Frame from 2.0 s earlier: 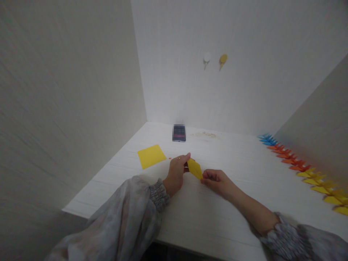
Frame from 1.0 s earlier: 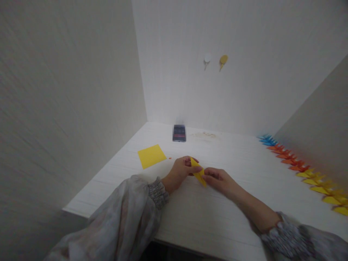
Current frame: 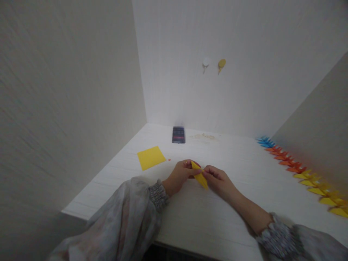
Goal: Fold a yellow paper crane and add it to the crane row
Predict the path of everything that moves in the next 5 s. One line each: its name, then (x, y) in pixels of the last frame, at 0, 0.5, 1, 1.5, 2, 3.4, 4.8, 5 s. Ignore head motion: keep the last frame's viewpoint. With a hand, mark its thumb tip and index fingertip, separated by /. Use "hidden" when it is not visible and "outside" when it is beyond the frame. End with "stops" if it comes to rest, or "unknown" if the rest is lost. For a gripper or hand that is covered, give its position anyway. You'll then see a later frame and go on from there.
left hand: (202, 168)/(199, 167) (196, 159)/(198, 163) (203, 182)/(199, 170) (202, 178)/(197, 168) (202, 175)/(196, 169) (201, 182)/(201, 173) (205, 178)/(195, 166) (205, 179)/(196, 166)
right hand: (202, 172)/(204, 178) (202, 172)/(203, 167) (201, 175)/(203, 175) (204, 178)/(203, 177) (203, 179)/(203, 180) (205, 175)/(207, 180) (208, 172)/(210, 164) (209, 172)/(210, 164)

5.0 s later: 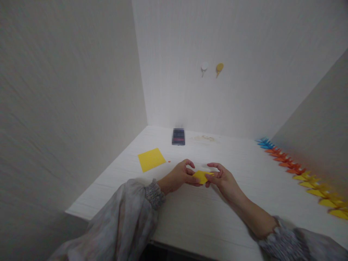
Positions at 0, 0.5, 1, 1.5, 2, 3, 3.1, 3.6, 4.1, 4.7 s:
left hand: (202, 181)/(194, 168) (201, 182)/(194, 169) (202, 183)/(196, 171) (201, 180)/(196, 174) (201, 172)/(194, 161) (200, 178)/(200, 171) (201, 181)/(199, 171) (200, 181)/(196, 170) stops
right hand: (206, 174)/(208, 166) (205, 177)/(206, 169) (203, 181)/(201, 172) (200, 178)/(201, 177) (203, 174)/(204, 179) (203, 179)/(201, 179) (203, 179)/(200, 179) (205, 182)/(202, 184) (203, 178)/(202, 182) (203, 177)/(202, 175)

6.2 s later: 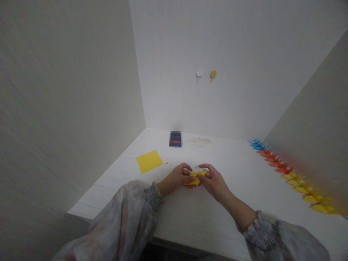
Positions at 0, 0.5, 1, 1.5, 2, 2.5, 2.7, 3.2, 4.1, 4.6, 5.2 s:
left hand: (196, 178)/(191, 171) (198, 180)/(189, 168) (196, 180)/(188, 169) (197, 184)/(190, 173) (197, 181)/(188, 171) (196, 191)/(192, 175) (195, 190)/(192, 175) (189, 178)/(191, 175) (190, 185)/(191, 188) (190, 184)/(194, 186) (190, 182)/(191, 184)
right hand: (198, 174)/(199, 167) (198, 177)/(198, 168) (202, 177)/(198, 167) (199, 177)/(196, 171) (196, 180)/(196, 170) (200, 181)/(200, 169) (201, 181)/(200, 170) (197, 180)/(196, 181) (195, 185)/(193, 187) (196, 183)/(194, 185) (196, 180)/(195, 184)

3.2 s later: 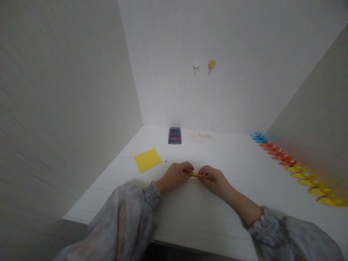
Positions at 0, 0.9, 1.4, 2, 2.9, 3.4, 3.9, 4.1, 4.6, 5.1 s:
left hand: (191, 175)/(193, 171) (192, 182)/(194, 185) (193, 181)/(197, 183) (192, 179)/(194, 181) (191, 180)/(193, 178) (193, 180)/(193, 178) (195, 181)/(193, 178) (195, 180)/(193, 177) (191, 179)/(194, 175) (191, 180)/(191, 173)
right hand: (200, 176)/(199, 177) (197, 182)/(196, 184) (198, 179)/(197, 182) (198, 177)/(197, 181) (200, 179)/(198, 180) (199, 178)/(197, 180) (195, 178)/(197, 179) (194, 179)/(195, 178) (200, 181)/(198, 177) (202, 182)/(199, 176)

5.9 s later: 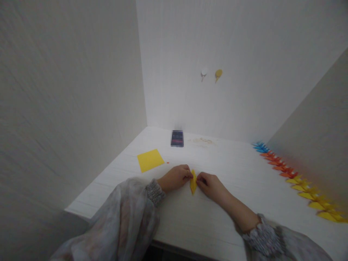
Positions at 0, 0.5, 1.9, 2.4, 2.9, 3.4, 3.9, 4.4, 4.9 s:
left hand: (191, 178)/(194, 179) (194, 185)/(198, 186) (193, 186)/(197, 190) (194, 185)/(194, 183) (193, 184)/(191, 184) (191, 185)/(191, 183) (192, 185)/(192, 182) (190, 187)/(192, 182) (192, 187)/(194, 180)

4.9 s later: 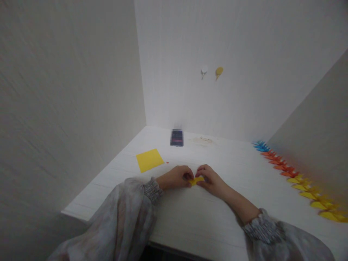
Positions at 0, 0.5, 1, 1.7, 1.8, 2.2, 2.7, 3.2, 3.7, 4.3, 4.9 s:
partly folded yellow paper crane: (196, 181) (197, 171) (198, 166) (196, 167) (196, 168) (196, 168) (197, 168) (197, 170) stops
left hand: (191, 187)/(194, 179) (197, 175)/(196, 175) (197, 168)/(193, 167) (197, 169)/(193, 166) (196, 169)/(194, 166) (196, 170)/(193, 168) (197, 170)/(194, 168) (198, 171)/(194, 169) (200, 173)/(197, 169) (200, 174)/(198, 170) (199, 173)/(195, 171)
right hand: (198, 182)/(197, 177) (198, 174)/(199, 169) unknown

